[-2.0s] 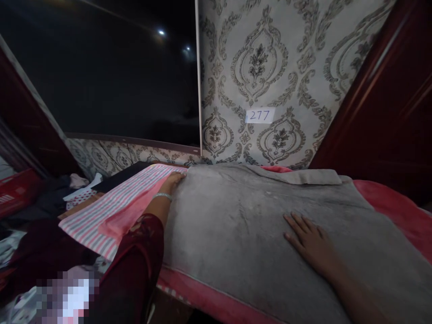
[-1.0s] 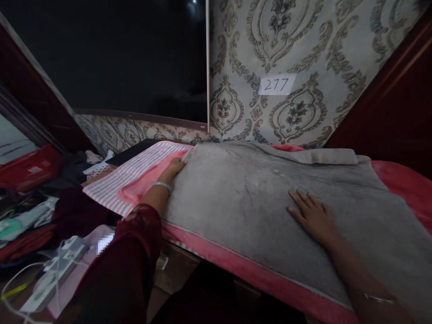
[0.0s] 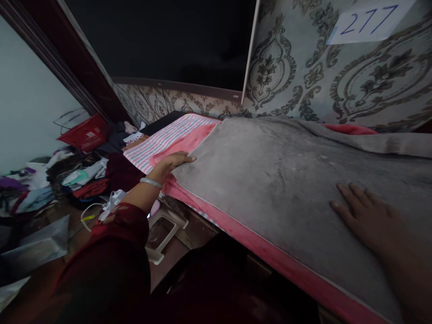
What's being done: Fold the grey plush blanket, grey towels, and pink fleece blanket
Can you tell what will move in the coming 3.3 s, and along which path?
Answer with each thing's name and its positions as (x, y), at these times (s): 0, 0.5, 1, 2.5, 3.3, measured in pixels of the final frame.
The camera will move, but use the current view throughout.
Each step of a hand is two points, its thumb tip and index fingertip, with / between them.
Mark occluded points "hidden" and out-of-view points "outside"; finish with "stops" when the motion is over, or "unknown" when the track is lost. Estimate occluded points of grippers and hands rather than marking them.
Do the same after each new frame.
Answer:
grey towel with white tag: (290, 189) (292, 192) (285, 187) (263, 173) (276, 174)
left hand: (197, 161)/(196, 161) (197, 158)/(194, 163) (186, 159)/(193, 158) (184, 157)/(187, 164) (186, 167)/(187, 165)
right hand: (337, 201)/(339, 187) (336, 202)/(338, 188) (286, 164)/(282, 158) (234, 129)/(236, 130) (198, 200)/(195, 182)

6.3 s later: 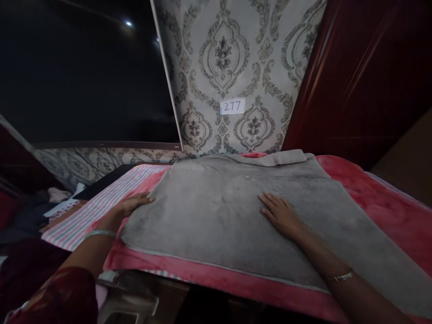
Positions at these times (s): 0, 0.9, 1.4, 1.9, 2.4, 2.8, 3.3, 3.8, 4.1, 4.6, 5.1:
left hand: (157, 201)/(157, 198) (235, 180)/(238, 178) (227, 172)/(227, 172) (227, 171)/(226, 171) (228, 170)/(226, 171) (244, 172)/(243, 174) (252, 169)/(248, 174) (267, 174)/(262, 176) (267, 175)/(263, 175) (266, 186)/(266, 178) (260, 191)/(258, 179)
right hand: (261, 210)/(257, 198) (267, 206)/(262, 202) (271, 209)/(267, 205) (281, 214)/(281, 210) (284, 214)/(285, 221) (277, 215)/(282, 222) (282, 215)/(287, 223) (283, 213)/(287, 222) (286, 218)/(284, 207) (287, 230)/(288, 213) (286, 231)/(287, 216)

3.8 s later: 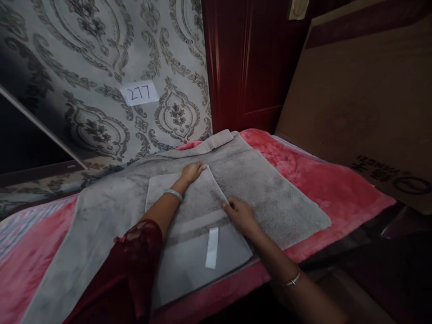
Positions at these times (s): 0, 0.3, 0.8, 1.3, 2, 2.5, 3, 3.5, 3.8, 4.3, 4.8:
grey towel with white tag: (192, 225) (194, 225) (189, 229) (189, 229) (189, 229) (189, 229) (188, 233) (189, 231) (189, 230) (189, 232) (184, 232)
left hand: (205, 167)/(202, 170) (205, 168)/(202, 169) (205, 181)/(205, 171) (200, 189)/(198, 176) (192, 209)/(187, 192) (191, 214)/(186, 196) stops
right hand: (223, 204)/(228, 211) (227, 207)/(224, 196) (229, 220)/(227, 201) (229, 220)/(227, 204) (194, 201)/(188, 186) (202, 187)/(203, 179) (215, 176)/(209, 175) (215, 178)/(213, 180) (216, 177)/(214, 178) (212, 180)/(209, 170) (191, 185)/(195, 172)

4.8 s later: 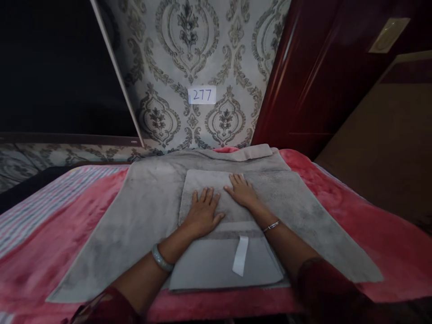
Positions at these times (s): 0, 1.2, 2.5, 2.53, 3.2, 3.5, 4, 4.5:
grey towel with white tag: (223, 225) (223, 225) (223, 225) (223, 225) (220, 223) (219, 218) (215, 215) (218, 224)
left hand: (223, 213)/(219, 195) (199, 191)/(198, 181) (198, 188)/(197, 179) (198, 188)/(197, 179) (197, 189)/(198, 180) (242, 253)/(246, 251) (242, 266)/(255, 250) (236, 235)/(247, 225)
right hand: (224, 184)/(229, 173) (229, 185)/(231, 177) (246, 267)/(231, 250) (245, 266)/(231, 252) (243, 212)/(247, 217) (240, 210)/(244, 214) (242, 205)/(239, 205) (251, 252)/(242, 250)

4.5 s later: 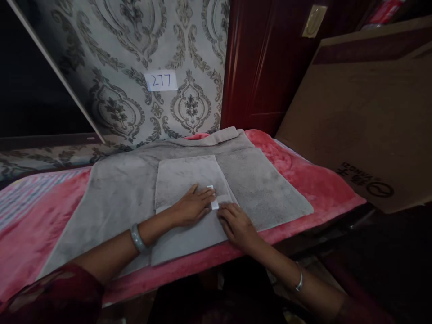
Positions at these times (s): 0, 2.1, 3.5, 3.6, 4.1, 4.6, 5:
grey towel with white tag: (192, 205) hidden (205, 207) (206, 207) (205, 202) (205, 201) (202, 204)
left hand: (209, 210)/(219, 200) (188, 176)/(193, 174) (195, 184)/(200, 178) (196, 184)/(200, 178) (202, 181)/(200, 171) (209, 187)/(202, 177) (209, 189)/(196, 172)

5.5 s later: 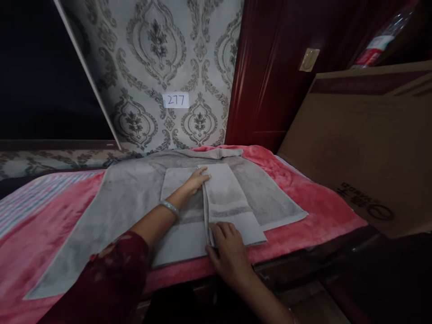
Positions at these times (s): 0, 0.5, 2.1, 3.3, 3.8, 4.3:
grey towel with white tag: (206, 212) (205, 210) (201, 209) (215, 207) (204, 210) (203, 210)
left hand: (211, 178)/(207, 168) (210, 162)/(214, 155) (187, 200)/(186, 179) (217, 204)/(221, 194) unknown
right hand: (213, 244)/(207, 228) (238, 219)/(232, 214) (223, 208)/(221, 192) (269, 178)/(263, 172) (223, 225)/(207, 203) (200, 244)/(185, 224)

